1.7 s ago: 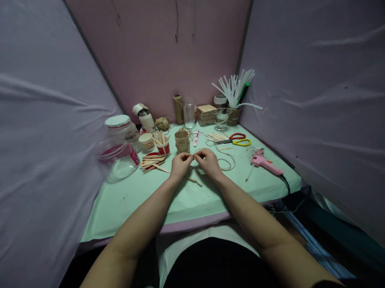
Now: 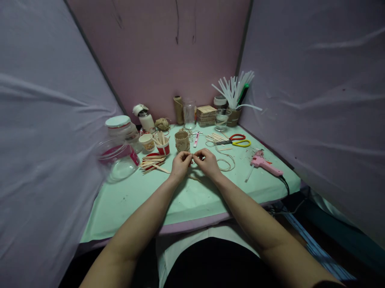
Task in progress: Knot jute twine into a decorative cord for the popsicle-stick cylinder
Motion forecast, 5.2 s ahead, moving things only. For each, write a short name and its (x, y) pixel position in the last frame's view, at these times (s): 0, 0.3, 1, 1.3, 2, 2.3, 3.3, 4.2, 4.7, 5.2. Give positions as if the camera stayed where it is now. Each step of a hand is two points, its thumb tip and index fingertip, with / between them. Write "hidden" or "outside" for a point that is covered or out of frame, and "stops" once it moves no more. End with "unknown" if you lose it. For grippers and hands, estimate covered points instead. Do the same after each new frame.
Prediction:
right hand: (195, 156)/(195, 158) (196, 153)/(197, 156) (197, 153)/(201, 156) (198, 153)/(197, 156) (193, 155)/(195, 156) (194, 155)/(196, 158) (198, 154)/(196, 151) (199, 151)/(197, 149) (200, 150)/(198, 152) (200, 153)/(199, 146)

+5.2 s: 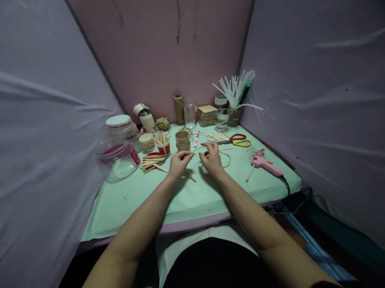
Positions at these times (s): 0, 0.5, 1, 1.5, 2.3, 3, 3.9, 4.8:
right hand: (201, 153)/(199, 146) (196, 154)/(195, 156) (197, 151)/(198, 154) (197, 152)/(197, 155) (196, 153)/(196, 155) stops

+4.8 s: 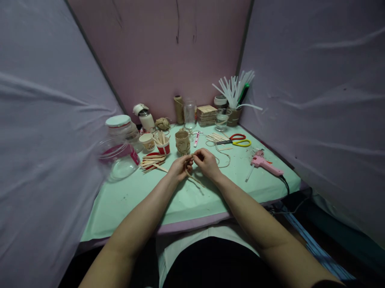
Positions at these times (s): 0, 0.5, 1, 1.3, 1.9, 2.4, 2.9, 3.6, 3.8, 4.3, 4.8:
left hand: (193, 155)/(192, 157) (193, 154)/(193, 156) (194, 158)/(194, 156) (195, 159)/(194, 158) (193, 157)/(194, 160) (195, 157)/(195, 160) (194, 155)/(194, 157) (195, 154)/(195, 158) (196, 154)/(196, 159) (199, 157)/(199, 160) (195, 157)/(197, 157)
right hand: (194, 156)/(194, 157) (194, 156)/(194, 157) (197, 153)/(197, 156) (199, 151)/(199, 155) (195, 154)/(197, 158) (196, 151)/(198, 156) (196, 152)/(197, 155) (198, 152)/(196, 154) (200, 149)/(196, 153) (199, 149)/(202, 154) (200, 148)/(200, 151)

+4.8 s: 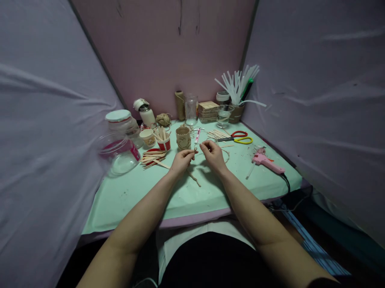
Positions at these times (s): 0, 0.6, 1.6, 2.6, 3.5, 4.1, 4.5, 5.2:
right hand: (201, 145)/(201, 147) (198, 147)/(198, 151) (197, 148)/(198, 150) (197, 151)/(197, 147) (197, 149)/(199, 146) (196, 149)/(194, 151) stops

